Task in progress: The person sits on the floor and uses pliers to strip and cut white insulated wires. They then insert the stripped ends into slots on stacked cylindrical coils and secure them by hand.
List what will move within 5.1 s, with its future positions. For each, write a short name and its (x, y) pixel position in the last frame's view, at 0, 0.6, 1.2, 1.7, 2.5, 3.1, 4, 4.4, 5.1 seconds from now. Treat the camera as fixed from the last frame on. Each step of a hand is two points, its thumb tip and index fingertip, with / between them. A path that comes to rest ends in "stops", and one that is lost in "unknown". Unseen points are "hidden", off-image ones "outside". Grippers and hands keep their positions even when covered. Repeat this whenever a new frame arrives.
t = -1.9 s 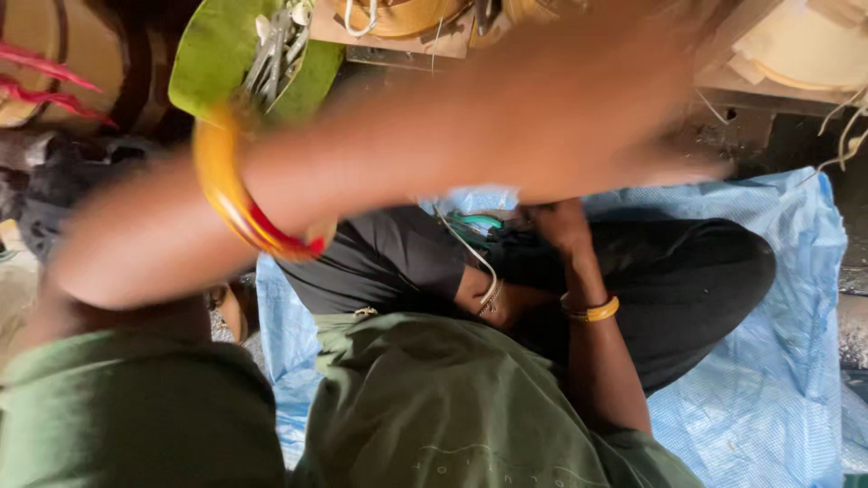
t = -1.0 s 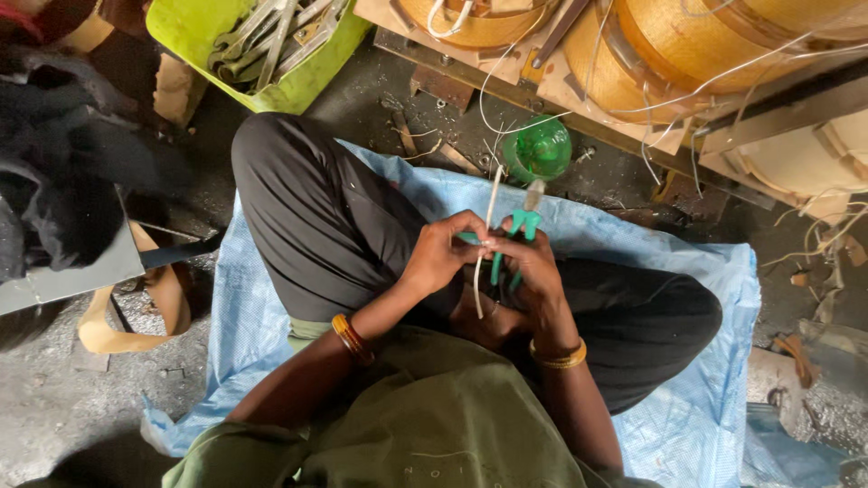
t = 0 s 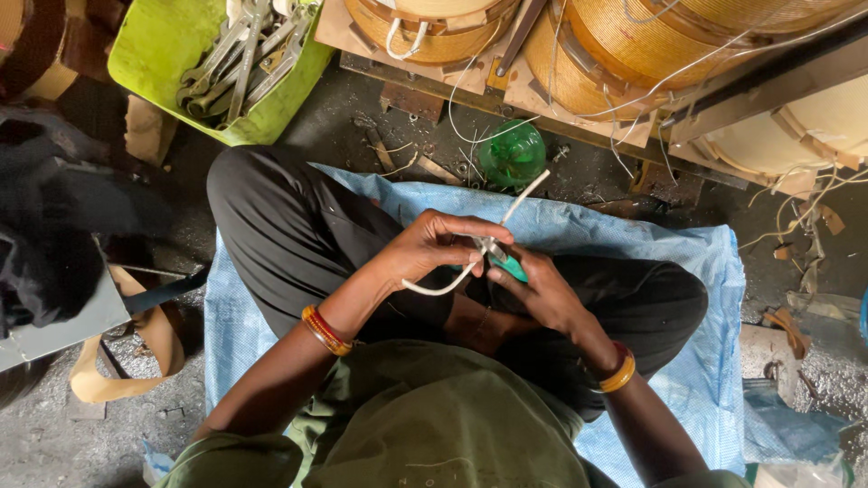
green-handled pliers: (507, 264) (522, 248) (540, 230) stops
white insulating sleeve: (468, 268) (417, 280) hidden hidden (490, 242) (484, 253) (480, 258) (464, 251) (491, 188)
white insulating sleeve: hidden hidden (631, 157) (600, 162) (543, 231) (515, 276) (505, 267) (502, 254) (521, 196)
thin coil lead wire: hidden hidden hidden (568, 137) (537, 147) (543, 161) (549, 164) (546, 157) (556, 133)
left hand: (480, 263)/(504, 239) (446, 263)/(475, 244) (527, 131)/(558, 108) (467, 125)/(465, 108) (522, 173)/(527, 191) (534, 193)/(551, 183) (537, 201)/(544, 209) (531, 193)/(540, 194) (552, 122)/(561, 126)
right hand: (489, 275)/(487, 255) (497, 256)/(489, 224) (639, 148)/(626, 142) (605, 149)/(591, 150) (538, 239)/(536, 227) (512, 272)/(511, 237) (514, 231)/(501, 233) (507, 217)/(504, 217) (540, 182)/(536, 178)

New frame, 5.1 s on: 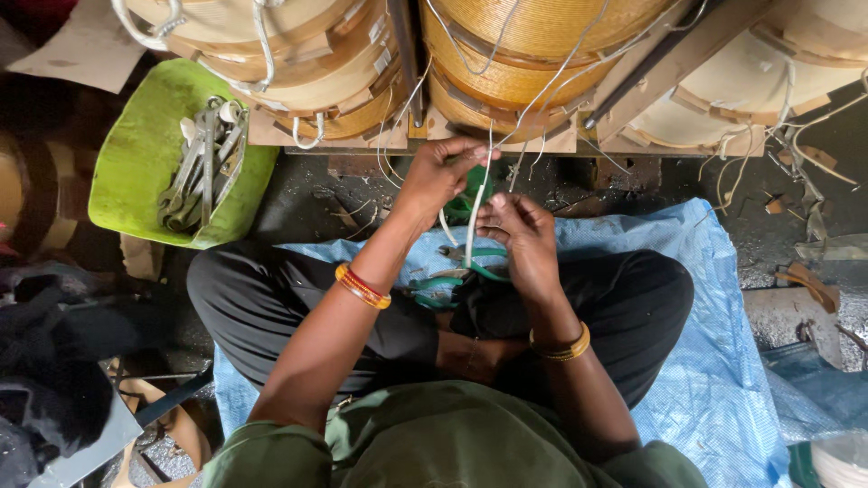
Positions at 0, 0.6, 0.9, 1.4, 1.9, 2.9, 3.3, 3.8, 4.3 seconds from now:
white insulating sleeve: (446, 226) (443, 234) (451, 233) (466, 213) (448, 229) (487, 264) (501, 277) (530, 273) (530, 277)
white insulating sleeve: (473, 228) (483, 176) (489, 158) (493, 159) (489, 142) stops
thin coil lead wire: (488, 163) (471, 230) (478, 235) (492, 231) (480, 221) stops
thin coil lead wire: (540, 153) (540, 153) (540, 153) (540, 153) (540, 153) (532, 198) stops
left hand: (483, 153)/(494, 153) (483, 171)/(486, 163) (491, 153)/(490, 146) (489, 131)/(491, 139) (484, 145)/(496, 155) (508, 202)/(525, 190) (515, 207)/(533, 190) (535, 189)/(545, 185) (534, 189)/(542, 184)
right hand: (488, 210)/(485, 206) (474, 208)/(465, 203) (476, 209)/(466, 202) (486, 211)/(480, 219) (514, 197)/(490, 203) (508, 250)/(511, 234) (517, 251)/(517, 240) (530, 242)/(532, 225) (527, 245)/(529, 226)

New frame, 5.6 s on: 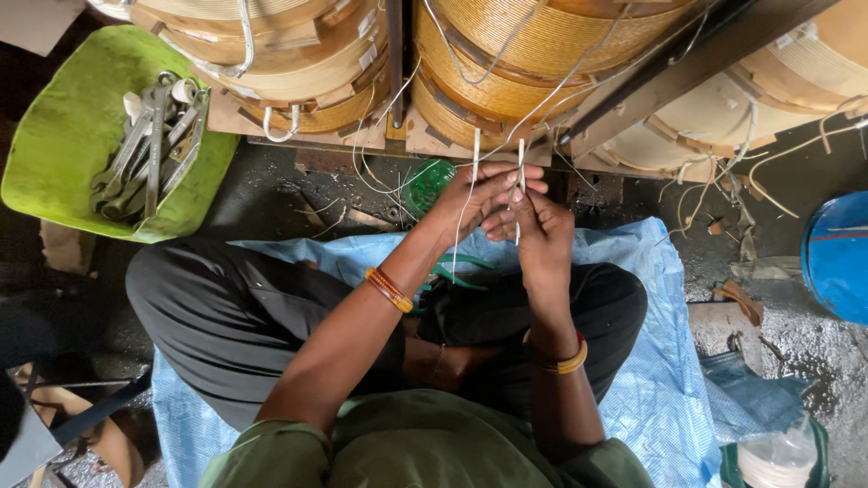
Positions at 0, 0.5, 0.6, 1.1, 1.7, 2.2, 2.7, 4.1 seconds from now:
white insulating sleeve: (521, 174) (516, 167) (513, 166) (506, 163) (498, 156) (491, 151) stops
thin coil lead wire: (461, 224) (461, 224) (461, 224) (461, 224) (461, 224) (463, 223) (465, 222) (544, 184)
thin coil lead wire: (518, 217) (506, 220) (503, 223) (503, 214) (484, 218) (472, 203) (461, 189) hidden
left hand: (513, 173)/(530, 171) (507, 177)/(526, 191) (507, 173)/(522, 184) (450, 134)/(469, 144) (508, 174)/(488, 176) (493, 147)/(483, 151) (440, 166)/(470, 155) (475, 154)/(475, 145)
right hand: (515, 193)/(496, 203) (509, 197)/(492, 208) (505, 198)/(488, 210) (507, 188)/(492, 188) (494, 188)/(482, 200) (479, 189)/(470, 201) (479, 159)/(471, 161) (485, 157)/(467, 165)

